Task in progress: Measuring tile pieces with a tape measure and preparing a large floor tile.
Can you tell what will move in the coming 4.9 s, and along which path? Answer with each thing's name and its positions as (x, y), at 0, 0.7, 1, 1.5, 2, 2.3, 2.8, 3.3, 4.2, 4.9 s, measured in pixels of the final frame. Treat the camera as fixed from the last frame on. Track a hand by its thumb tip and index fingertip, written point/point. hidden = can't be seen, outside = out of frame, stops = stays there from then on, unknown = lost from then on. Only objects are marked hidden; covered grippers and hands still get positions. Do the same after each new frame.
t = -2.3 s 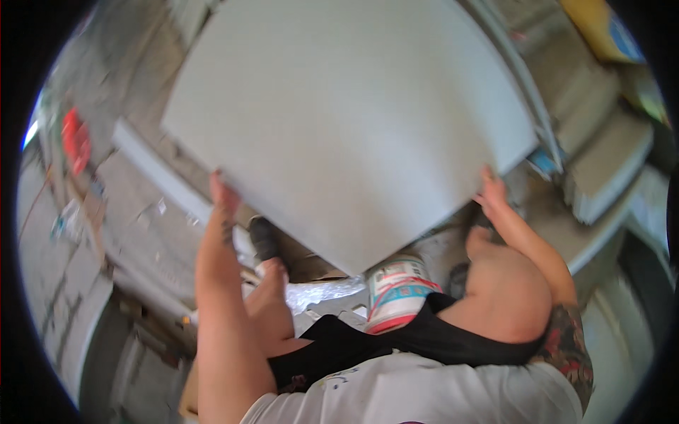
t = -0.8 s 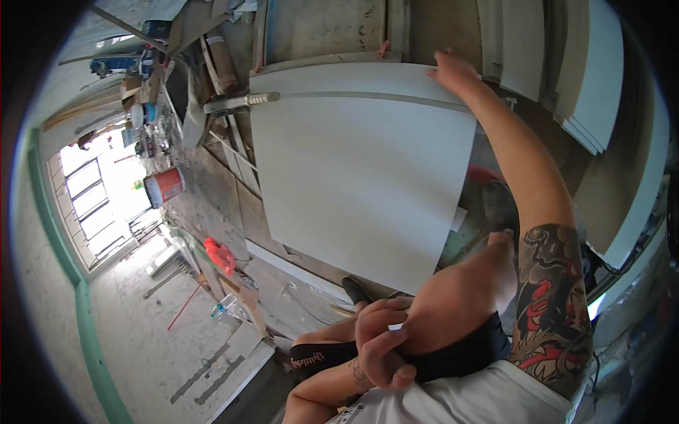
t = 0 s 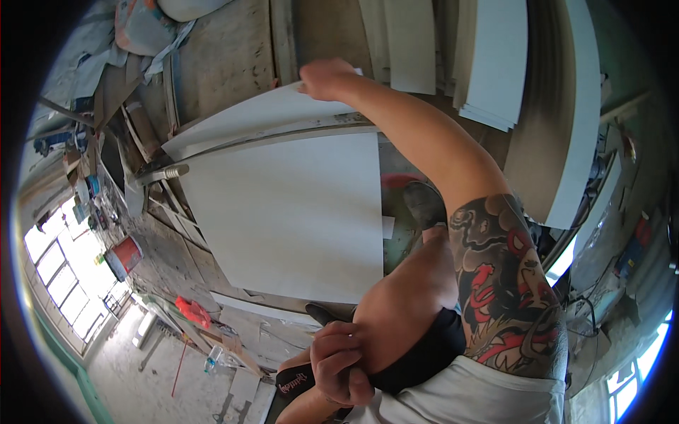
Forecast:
long narrow white tile strip: (260, 111) (409, 143) (508, 197) (624, 182) (603, 119) (602, 99) (614, 170) stops
left hand: (363, 370)/(355, 354) (387, 353)/(393, 349) (368, 345)/(373, 344) (376, 327)/(379, 324) (338, 330)/(339, 323) (319, 368)/(312, 367) (342, 388)/(338, 393) (342, 408)/(342, 408) (302, 347)/(294, 331) (293, 287)/(289, 269)
right hand: (305, 92)/(317, 85) (497, 125)/(512, 125) (565, 234)/(563, 235) (585, 242)/(573, 244) (574, 179)/(561, 187) (578, 153)/(567, 162) (484, 244)/(486, 233) (465, 293)/(461, 281) (555, 258)/(552, 244) (539, 295)/(542, 281)

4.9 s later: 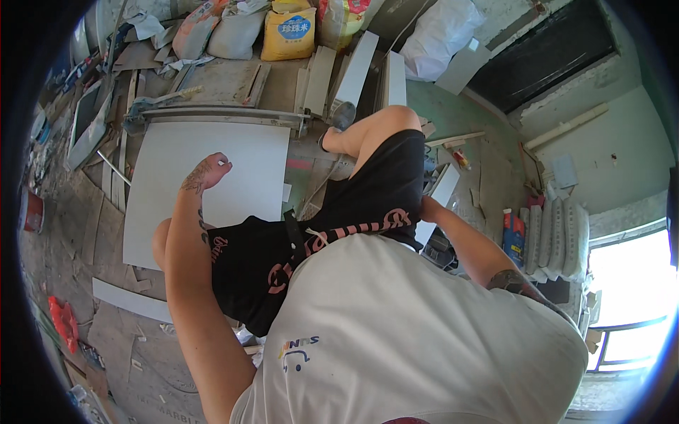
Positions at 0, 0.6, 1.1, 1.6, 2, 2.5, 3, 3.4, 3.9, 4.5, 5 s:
left hand: (229, 165)/(226, 164) (226, 165)/(221, 163) (233, 158)/(230, 155) (233, 166)/(229, 163) (234, 164)/(230, 160) (234, 164)/(229, 160) (236, 165)/(231, 162) (233, 167)/(229, 164) (236, 193)/(232, 188) (220, 229)/(218, 223) (226, 215)/(225, 210)
right hand: (414, 212)/(411, 206) (395, 212)/(390, 202) (403, 204)/(394, 204) (390, 225)/(384, 218) (389, 222)/(383, 215) (386, 220)/(380, 211) (381, 223)/(376, 214) (386, 223)/(381, 211) (374, 164)/(376, 162) (355, 80)/(379, 84) (349, 85)/(373, 85)

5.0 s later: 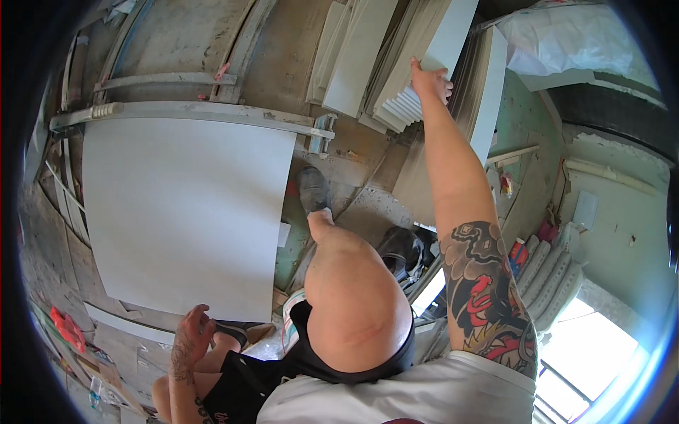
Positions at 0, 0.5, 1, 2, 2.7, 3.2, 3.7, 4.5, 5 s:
left hand: (210, 325)/(206, 309) (210, 322)/(205, 307) (208, 319)/(203, 303) (242, 362)/(231, 343) (256, 402)/(245, 384) (227, 358)/(222, 342) outside (244, 409)/(241, 398) (239, 402)/(237, 390)
right hand: (416, 61)/(452, 72) (420, 68)/(456, 74) (431, 68)/(456, 74) (383, 312)/(378, 305) (385, 337)/(390, 311) (241, 324)/(245, 316) (243, 358)/(243, 347) (252, 369)/(253, 358) (261, 381)/(262, 370)

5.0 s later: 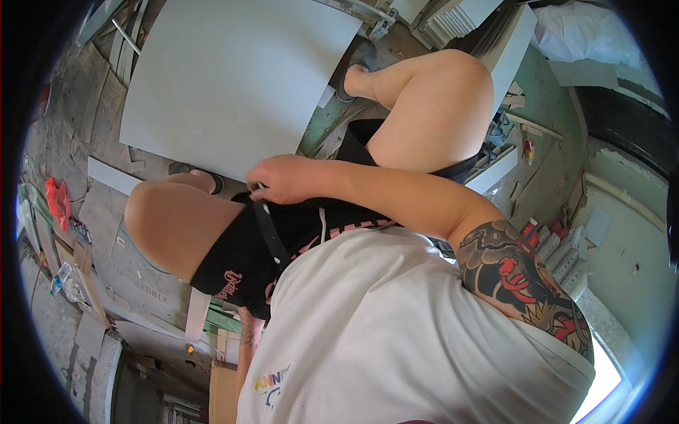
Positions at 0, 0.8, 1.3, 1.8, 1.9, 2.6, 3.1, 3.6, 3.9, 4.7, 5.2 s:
left hand: (210, 276)/(213, 266) (107, 242)/(114, 245) (199, 137)/(198, 147) (224, 169)/(217, 184) (223, 170)/(217, 186) (226, 189)/(227, 190) (224, 182)/(226, 183) (214, 180)/(214, 187) (216, 181)/(217, 185) (228, 174)/(229, 174) (209, 162)/(209, 169)
right hand: (257, 200)/(263, 193) (260, 182)/(264, 178) (302, 110)/(312, 117) (337, 97)/(340, 113) (336, 95)/(338, 111) (331, 97)/(337, 111) (336, 99)/(340, 111) (335, 107)/(340, 116) (335, 103)/(340, 112) (345, 93)/(346, 100) (346, 86)/(353, 96)

